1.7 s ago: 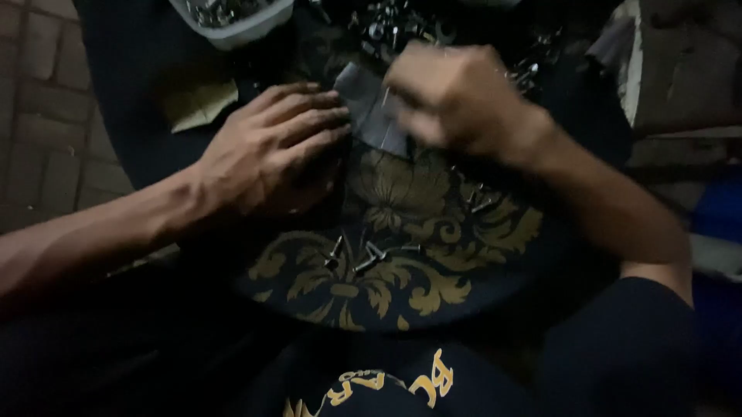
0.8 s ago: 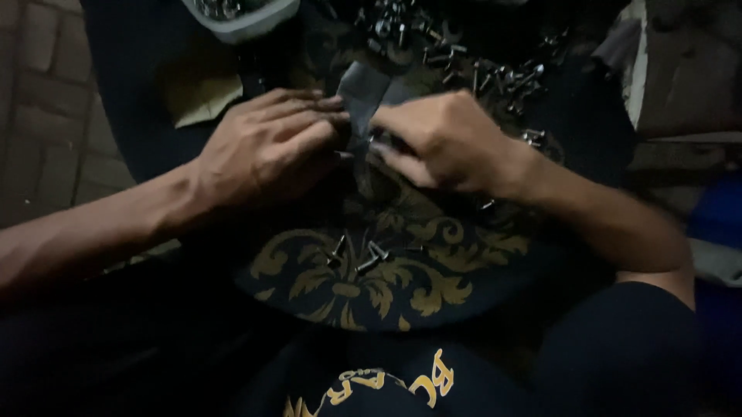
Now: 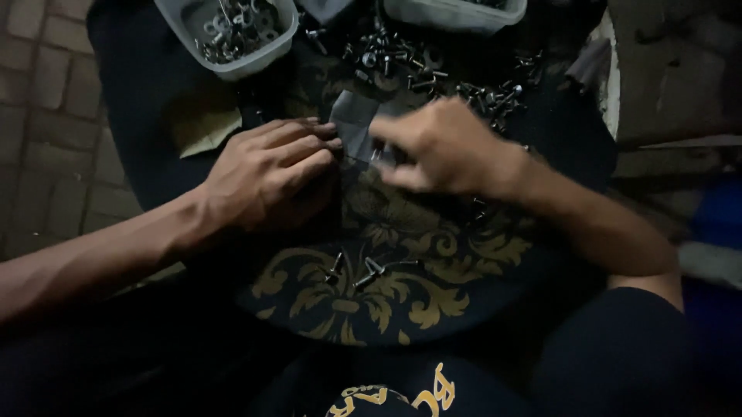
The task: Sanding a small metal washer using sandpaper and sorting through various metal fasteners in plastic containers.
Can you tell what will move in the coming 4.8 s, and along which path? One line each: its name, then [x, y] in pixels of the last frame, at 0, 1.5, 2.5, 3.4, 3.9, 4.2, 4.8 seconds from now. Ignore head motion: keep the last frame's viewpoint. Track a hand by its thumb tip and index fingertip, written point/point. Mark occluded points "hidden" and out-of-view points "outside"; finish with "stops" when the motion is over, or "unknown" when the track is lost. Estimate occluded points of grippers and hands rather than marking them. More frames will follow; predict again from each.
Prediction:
grey folded sandpaper: [357, 123] [377, 134] [378, 135] [369, 119] [367, 136] [363, 132] [364, 130]
small metal screw: [377, 153] [397, 135] [386, 120] [369, 169] [374, 128] [374, 137] [369, 140]
left hand: [336, 180]/[335, 163] [343, 187]/[362, 143] [341, 192]/[360, 139] [338, 182]/[354, 145] stops
right hand: [380, 166]/[376, 149] [399, 145]/[395, 129] [390, 121]/[388, 103] [387, 161]/[356, 158] [389, 115]/[380, 112] [378, 138]/[372, 124] [378, 147]/[372, 126]

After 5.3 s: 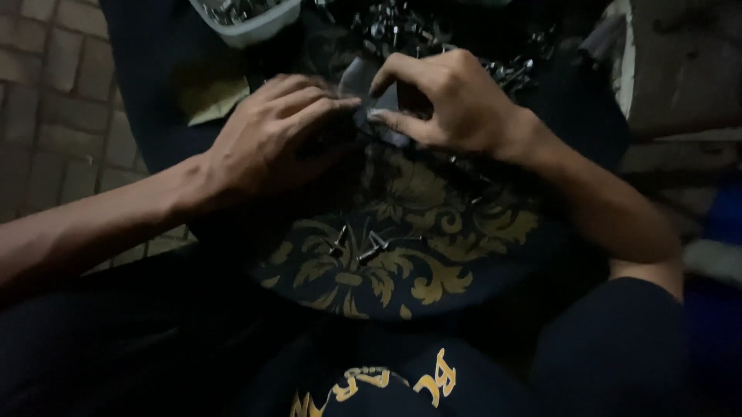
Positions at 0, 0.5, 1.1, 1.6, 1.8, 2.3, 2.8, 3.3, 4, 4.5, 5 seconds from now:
grey folded sandpaper: [373, 100] [376, 97] [376, 106] [361, 111] stops
flat metal washer: hidden hidden hidden [312, 112] [312, 112] [312, 112] [315, 98] [317, 83] [304, 120] [328, 101] [365, 97]
small metal screw: [373, 116] [374, 116] [384, 95] [384, 98] [390, 96] [384, 97] [382, 103] [392, 86] [386, 106] [383, 109] hidden
left hand: [346, 147]/[356, 102] [345, 123]/[351, 115] [344, 141]/[356, 132] [342, 46]/[321, 60] [329, 27]/[359, 28] [341, 83]/[321, 82] [297, 91]/[297, 90] [306, 55]/[330, 61] [298, 92]/[309, 108] [295, 70]/[334, 74] [285, 75]/[377, 51]
right hand: [375, 123]/[377, 90] [385, 123]/[387, 88] [388, 101]/[388, 80] [389, 103]/[385, 84] [401, 104]/[390, 88] [390, 100]/[389, 83] [389, 110]/[384, 90] [398, 87]/[396, 73] [390, 112]/[386, 95] [391, 117]/[382, 96] [395, 116]/[427, 112]

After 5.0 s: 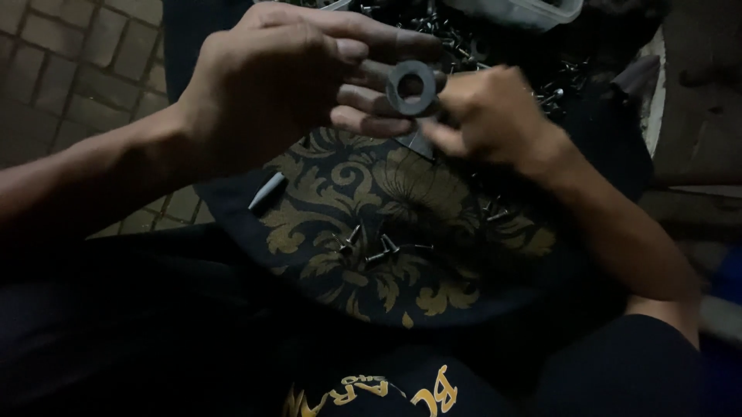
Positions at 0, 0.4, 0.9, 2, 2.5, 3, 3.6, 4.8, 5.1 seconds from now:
grey folded sandpaper: [415, 141] [415, 141] [385, 143] [385, 145] [391, 145] [405, 127] [469, 80] [484, 81] [500, 63]
flat metal washer: [410, 87] [402, 90] [383, 89] [389, 89] [406, 84] [401, 81] [410, 75] [404, 97] [411, 100]
left hand: [339, 53]/[427, 46] [317, 36]/[407, 53] [358, 55]/[392, 62] [368, 61]/[397, 64] [389, 51]/[417, 55] [383, 58]/[408, 60] [387, 52]/[415, 46] [406, 81]/[430, 68] [404, 89]/[430, 69]
right hand: [422, 121]/[455, 121] [422, 116]/[422, 96] [446, 165]/[404, 140] [430, 157]/[404, 131] [397, 175]/[404, 113] [391, 166]/[403, 108] [507, 106]/[472, 60] [410, 125]/[409, 123] [436, 94]/[422, 98]

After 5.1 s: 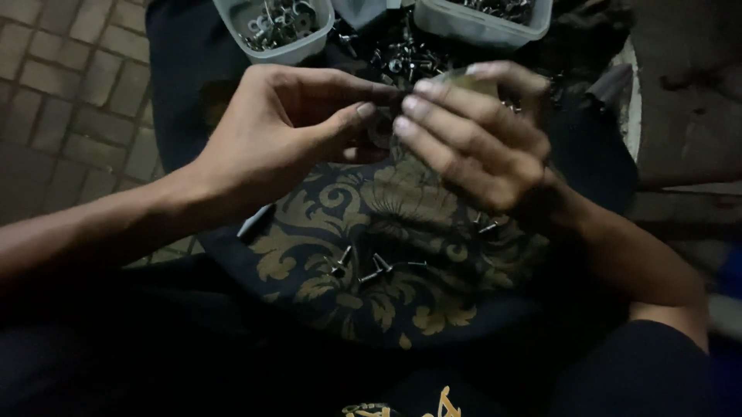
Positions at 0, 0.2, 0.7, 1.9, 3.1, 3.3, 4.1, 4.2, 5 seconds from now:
grey folded sandpaper: [470, 86] [447, 90] [445, 92] [436, 84] [416, 107] [413, 109] [413, 125] [428, 92] [413, 126]
left hand: [374, 118]/[401, 97] [374, 111]/[399, 94] [372, 122]/[393, 105] [366, 103]/[409, 86] [368, 99]/[400, 89] [367, 97]/[398, 116] [368, 108]/[391, 112] [370, 105]/[394, 112] [376, 119]/[401, 117]
right hand: [410, 120]/[396, 125] [391, 143]/[388, 140] [412, 148]/[393, 140] [415, 152]/[391, 129] [374, 165]/[373, 155] [388, 163]/[374, 154] [366, 188]/[360, 187] [404, 169]/[379, 141] [376, 188]/[372, 188]

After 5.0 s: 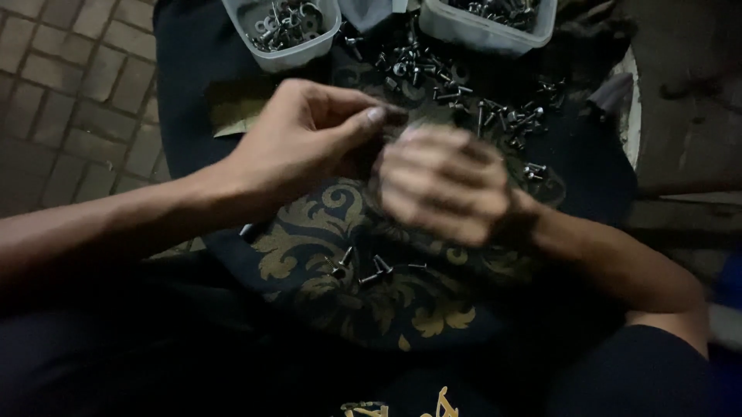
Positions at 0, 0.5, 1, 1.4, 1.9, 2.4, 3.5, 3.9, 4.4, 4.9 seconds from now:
grey folded sandpaper: [417, 130] [425, 128] [410, 177] [414, 171] [419, 170] hidden hidden hidden hidden hidden
flat metal washer: hidden [378, 150] [391, 132] [391, 120] [400, 114] [397, 130] [394, 126] [394, 125] [392, 131] [391, 139]
left hand: [382, 122]/[405, 121] [389, 118]/[409, 113] [385, 119]/[414, 97] [379, 110]/[409, 127] [379, 99]/[419, 125] [377, 96]/[426, 125] [373, 107]/[390, 156] [375, 106]/[406, 144] [339, 69]/[423, 131] [299, 55]/[398, 144]
right hand: [380, 190]/[376, 189] [382, 193]/[372, 192] [400, 153]/[388, 145] [402, 140]/[390, 130] [402, 123]/[403, 124] [399, 144]/[397, 131] [396, 132]/[393, 125] [374, 169]/[380, 168] [382, 163]/[380, 151] [398, 168]/[389, 151]

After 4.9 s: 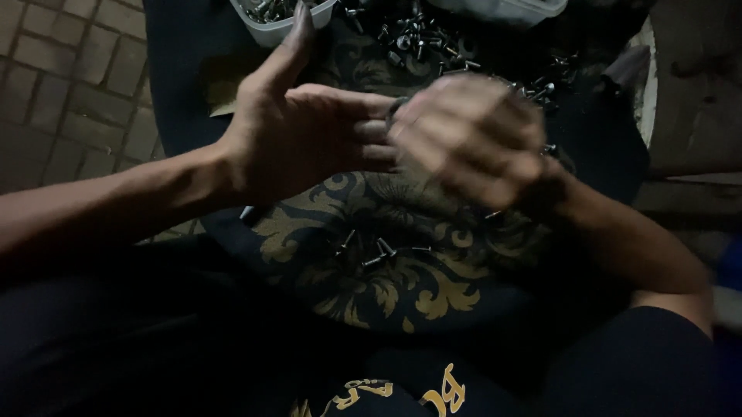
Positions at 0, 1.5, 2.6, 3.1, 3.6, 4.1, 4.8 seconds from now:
grey folded sandpaper: hidden [437, 102] hidden [419, 61] [436, 62] [432, 70] [441, 70]
flat metal washer: [398, 112] [410, 100] [395, 92] [388, 84] [390, 82] [393, 80] [399, 82]
left hand: [298, 16]/[405, 119] [341, 44]/[407, 125] [365, 77]/[393, 99] [361, 61]/[405, 86] [359, 71]/[392, 98] [353, 57]/[411, 84] [320, 17]/[414, 71]
right hand: [404, 145]/[395, 127] [434, 99]/[419, 82] [447, 108]/[412, 88] [398, 120]/[380, 110] [382, 143]/[381, 130] [382, 146]/[377, 134] [391, 142]/[369, 127]

